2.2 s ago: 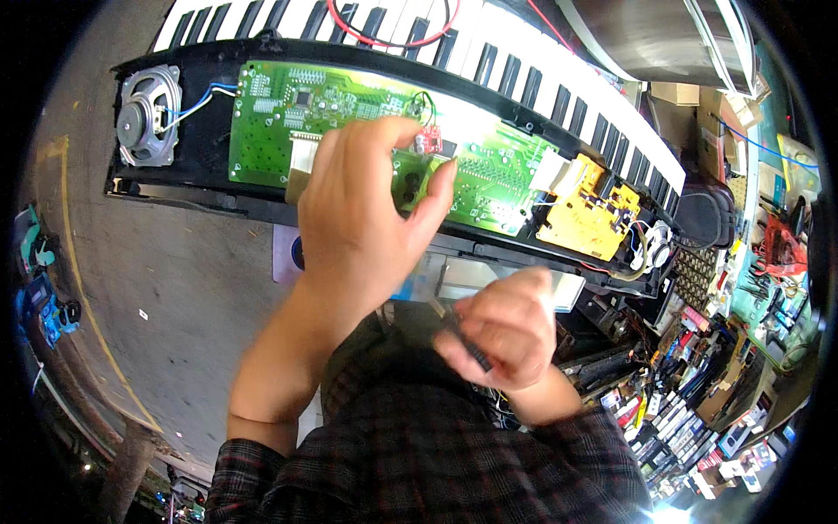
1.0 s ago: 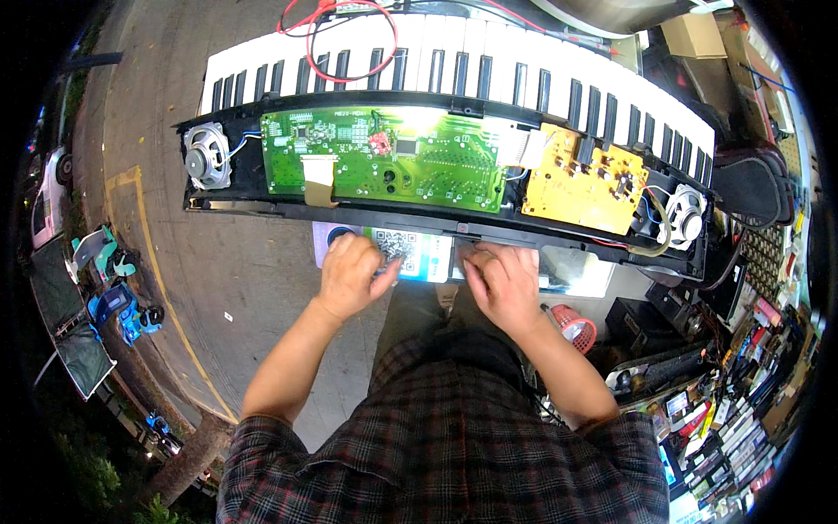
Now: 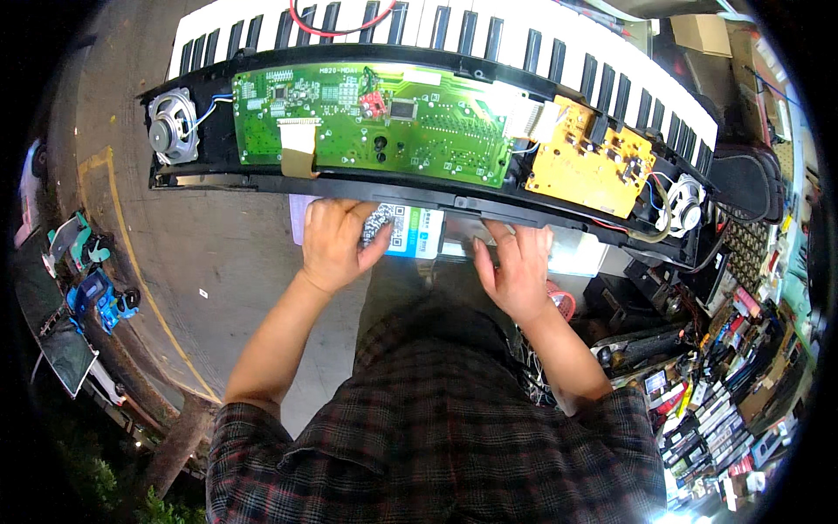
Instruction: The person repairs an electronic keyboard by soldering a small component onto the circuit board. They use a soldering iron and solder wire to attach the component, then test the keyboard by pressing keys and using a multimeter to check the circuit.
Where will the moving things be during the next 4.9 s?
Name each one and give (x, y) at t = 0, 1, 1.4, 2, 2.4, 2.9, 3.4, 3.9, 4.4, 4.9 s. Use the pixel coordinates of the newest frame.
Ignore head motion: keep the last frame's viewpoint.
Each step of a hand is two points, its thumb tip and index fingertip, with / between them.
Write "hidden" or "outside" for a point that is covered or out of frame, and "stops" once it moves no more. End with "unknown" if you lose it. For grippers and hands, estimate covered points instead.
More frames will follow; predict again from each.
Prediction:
black keyboard top panel with circuit boards: (426, 135) (426, 135) (426, 135) (439, 114) (445, 122) (434, 171) (443, 165) (445, 146) stops
black tweezers: (470, 246) (529, 227) (548, 231) (620, 124) (633, 161) hidden hidden hidden hidden (572, 248)
left hand: (384, 226)/(373, 205) (222, 212)/(236, 192) (236, 179)/(253, 169) (208, 79)/(225, 44) (177, 117)/(189, 85) (171, 197)/(168, 164) (169, 199)/(164, 167) (203, 189)/(195, 154) (206, 198)/(208, 142) (223, 210)/(206, 163)
right hand: (479, 243)/(489, 224) (577, 235)/(551, 215) (583, 225)/(555, 211) (619, 134)/(614, 109) (636, 179)/(637, 150) (613, 260)/(631, 238) (627, 264)/(648, 240) (590, 245)/(602, 221) (579, 245)/(594, 222) (569, 257)/(596, 240)

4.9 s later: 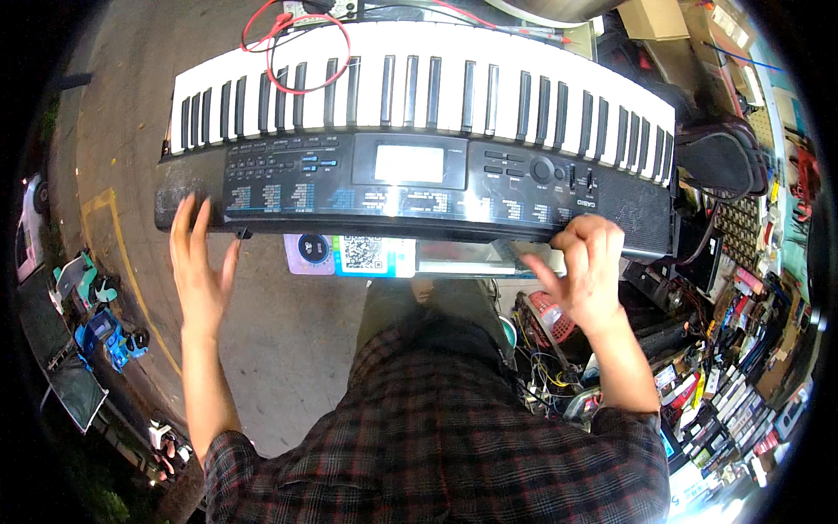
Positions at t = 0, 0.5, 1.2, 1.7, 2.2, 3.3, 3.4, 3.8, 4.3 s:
left hand: (226, 245)/(209, 205) (263, 240)/(273, 235) (260, 235)/(280, 230) (266, 236)/(282, 232) (265, 232)/(281, 227) (273, 236)/(290, 229) (273, 238)/(289, 227) (277, 244)/(287, 229) (279, 244)/(290, 231)
right hand: (535, 261)/(555, 240) (546, 246)/(561, 212) (546, 242)/(568, 192) (548, 240)/(571, 188) (550, 237)/(574, 186) (481, 290)/(488, 284) (482, 287)/(487, 281) (479, 286)/(485, 280) (479, 282)/(482, 275)

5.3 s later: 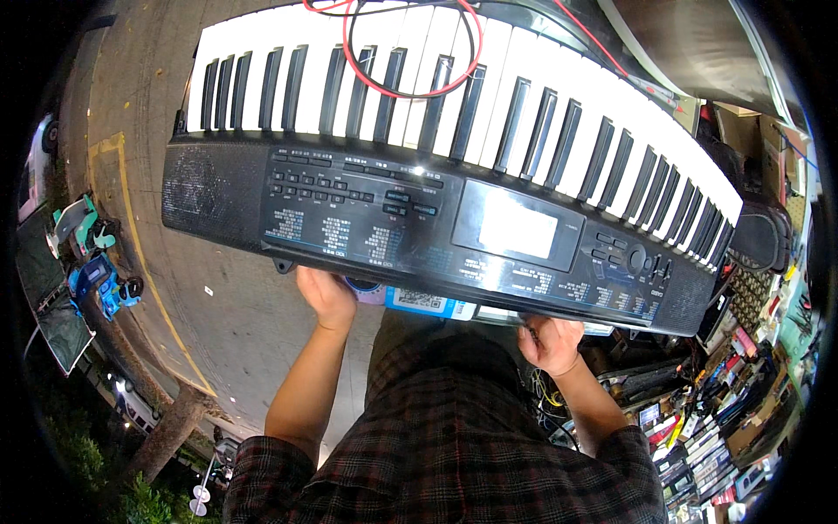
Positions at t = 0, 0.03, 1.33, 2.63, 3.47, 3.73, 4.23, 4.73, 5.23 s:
left hand: (315, 254)/(327, 238) (315, 255)/(327, 238) (307, 253)/(313, 244) (484, 314)/(480, 297) (394, 324)/(404, 327) (312, 298)/(328, 299) (308, 222)/(329, 223) (315, 217)/(326, 210) (304, 223)/(319, 220)
right hand: (522, 329)/(530, 322) (522, 330)/(530, 321) (533, 312)/(538, 302) (510, 333)/(521, 322) (415, 364)/(424, 347) (422, 378)/(432, 360) (482, 442)/(479, 425) unknown

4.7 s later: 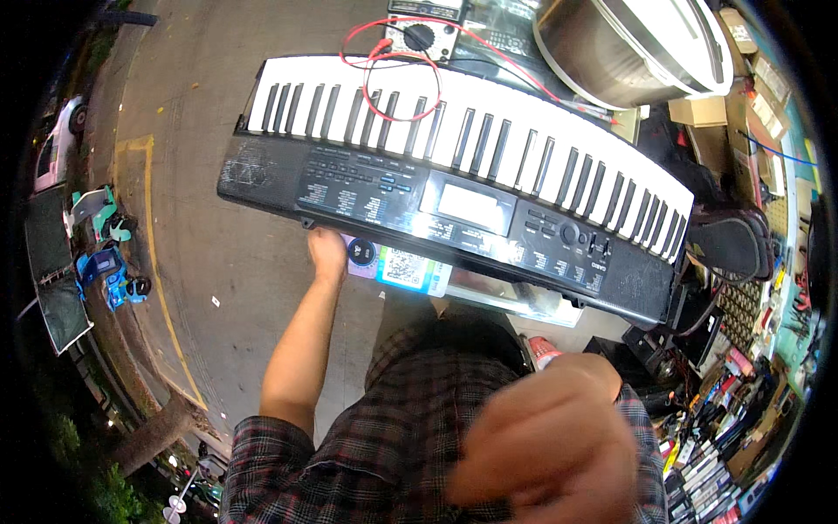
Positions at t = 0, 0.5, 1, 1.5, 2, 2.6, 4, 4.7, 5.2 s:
right hand: outside (499, 165)/(513, 121) (500, 126)/(510, 95) (502, 123)/(509, 95) (512, 131)/(514, 104) (481, 225)/(473, 192) (387, 202)/(389, 158) (506, 143)/(517, 104) (497, 137)/(514, 100)

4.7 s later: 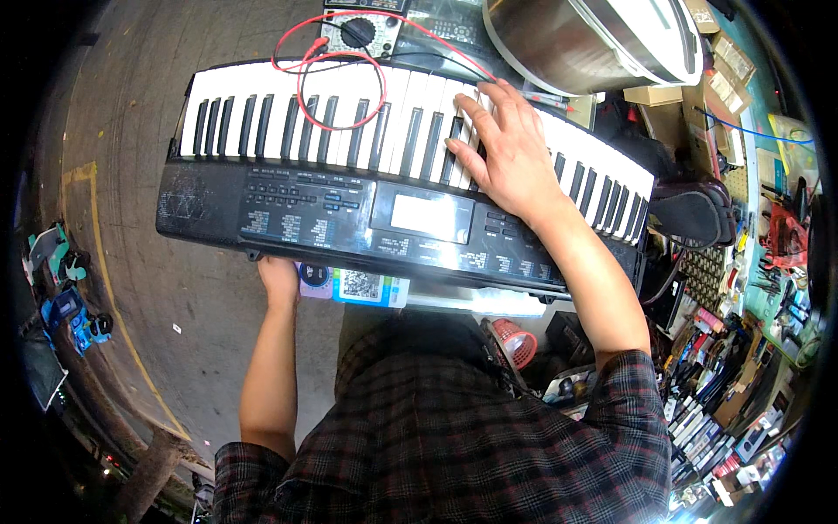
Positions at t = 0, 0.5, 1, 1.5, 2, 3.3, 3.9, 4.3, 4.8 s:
left hand: (277, 236)/(279, 229) (276, 236)/(281, 231) (281, 236)/(281, 230) (275, 235)/(282, 231) (273, 235)/(280, 231) (275, 235)/(285, 230) (253, 250)/(264, 246) (372, 331)/(395, 316) (395, 326)/(401, 303)
right hand: (457, 145)/(467, 101) (447, 139)/(464, 96) (463, 135)/(481, 97) (476, 136)/(494, 101) (483, 141)/(503, 106) (420, 129)/(438, 93) (444, 304)/(449, 272) (387, 347)/(381, 329) (446, 330)/(448, 316)

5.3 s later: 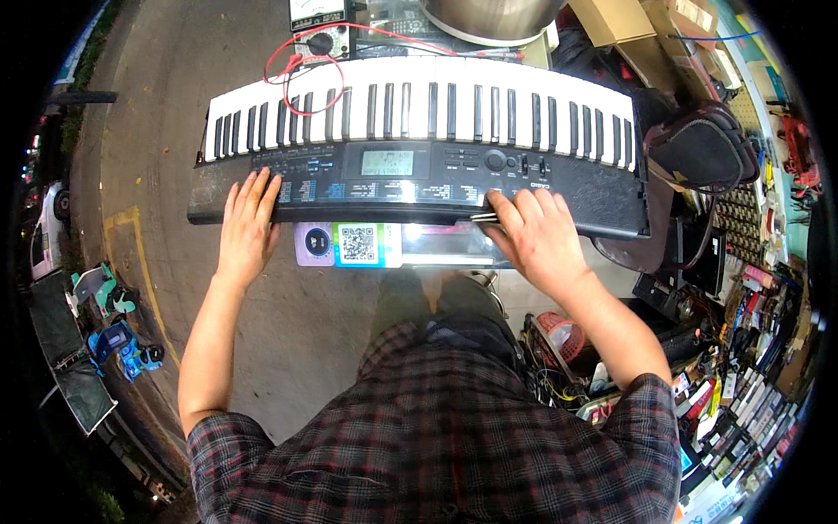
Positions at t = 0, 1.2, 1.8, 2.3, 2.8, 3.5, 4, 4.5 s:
black keyboard top panel with circuit boards: (403, 181) (381, 130) (398, 134) stops
black tweezers: (486, 216) (530, 137) (519, 96) (485, 169) (451, 238) (456, 235) (449, 231) (449, 231)
red and black multimeter test leads: (316, 60) (316, 60) (316, 60) (316, 60) (316, 60) (321, 51) (303, 38) (293, 52)
left hand: (268, 226)/(276, 177) (235, 149)/(244, 123) (277, 110)/(278, 107) (257, 124)/(256, 104) (371, 266)/(374, 253) (275, 56)/(276, 45) (264, 19)/(274, 9) (223, 65)/(233, 65)
right hand: (499, 233)/(496, 196) (544, 141)/(532, 109) (529, 97)/(528, 90) (490, 195)/(489, 182) (451, 247)/(458, 241) (455, 273)/(458, 239) (416, 70)/(421, 19) (424, 37)/(427, 31)

